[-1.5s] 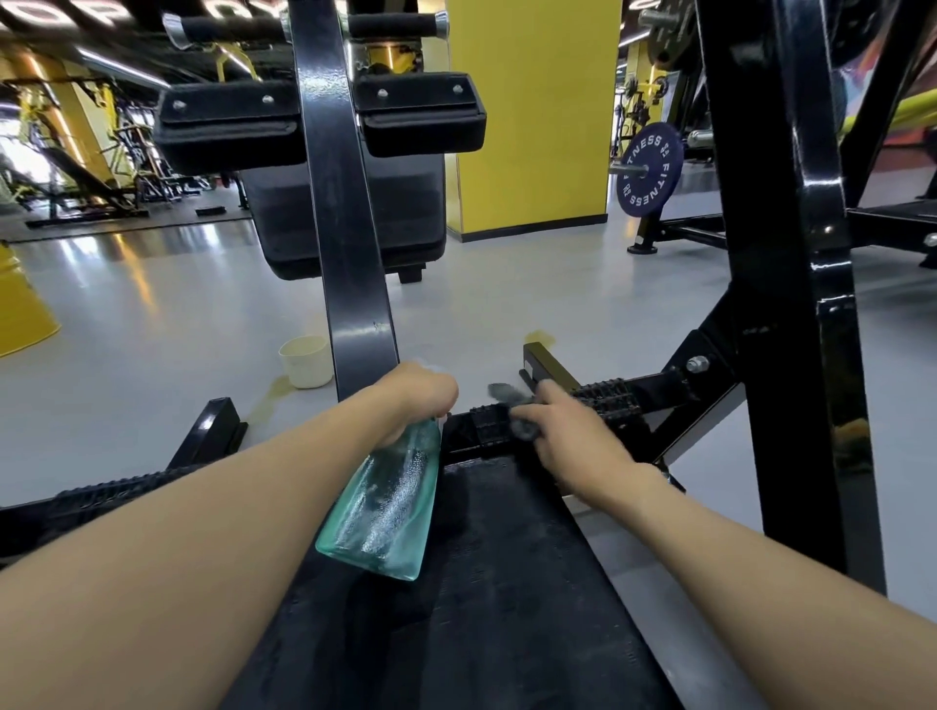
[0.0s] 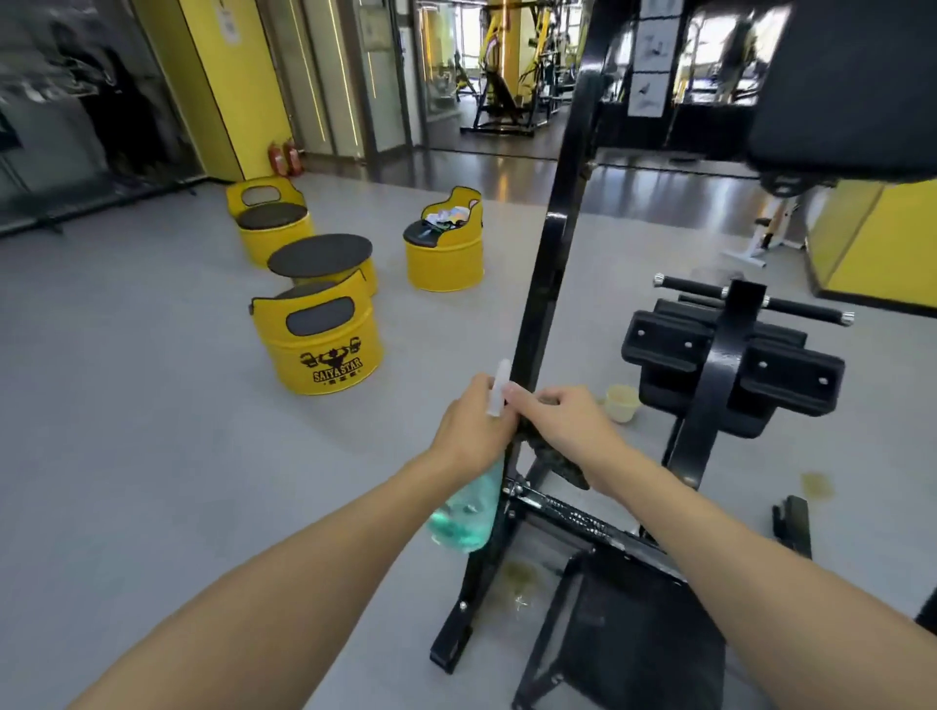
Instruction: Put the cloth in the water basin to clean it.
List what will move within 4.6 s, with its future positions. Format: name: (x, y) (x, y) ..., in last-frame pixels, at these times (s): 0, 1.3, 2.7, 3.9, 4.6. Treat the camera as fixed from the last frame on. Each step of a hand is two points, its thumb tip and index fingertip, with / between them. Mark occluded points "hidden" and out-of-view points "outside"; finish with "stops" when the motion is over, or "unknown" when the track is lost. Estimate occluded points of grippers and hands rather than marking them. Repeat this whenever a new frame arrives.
green translucent spray bottle: (471, 495) (413, 225) (622, 327) (616, 354) (616, 354)
dark gray cloth: (553, 454) hidden (620, 343) (636, 356) (639, 354)
left hand: (515, 396)/(509, 397) (438, 197)/(435, 210) (630, 328)/(632, 323) (640, 350)/(639, 353) (643, 347)/(641, 347)
right hand: (503, 382)/(521, 426) (427, 204)/(428, 203) (630, 338)/(625, 339) (650, 353)/(643, 358) (664, 352)/(653, 353)

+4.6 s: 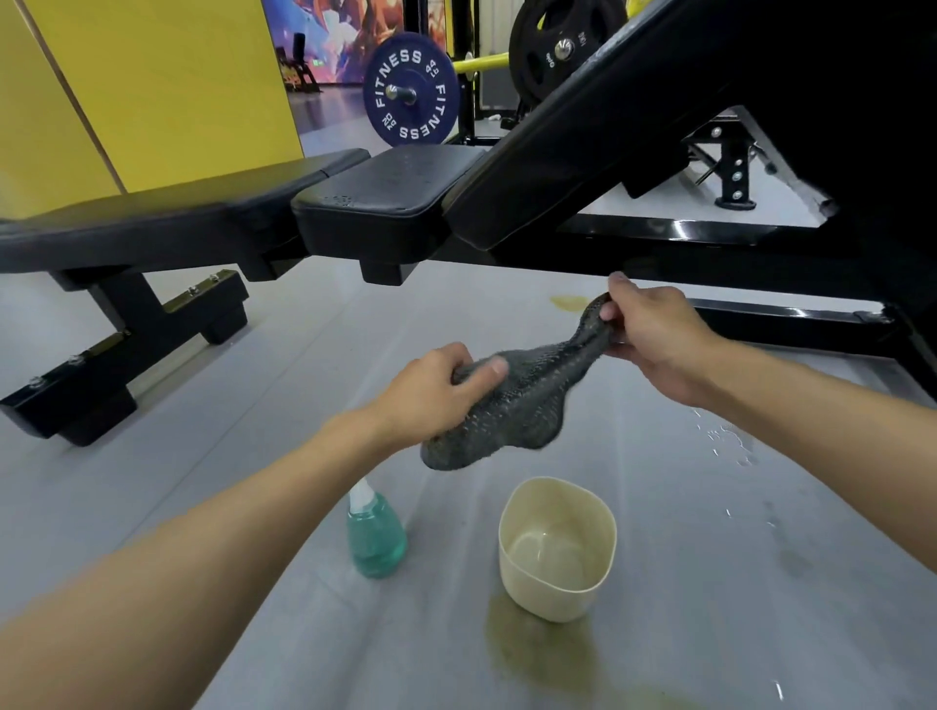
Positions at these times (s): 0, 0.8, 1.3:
dark gray cloth: (520, 395) (523, 450) (538, 466)
left hand: (502, 367)/(467, 388) (487, 348)/(517, 380) (515, 421)/(541, 426)
right hand: (604, 278)/(603, 314) (523, 374)/(520, 359) (561, 422)/(543, 410)

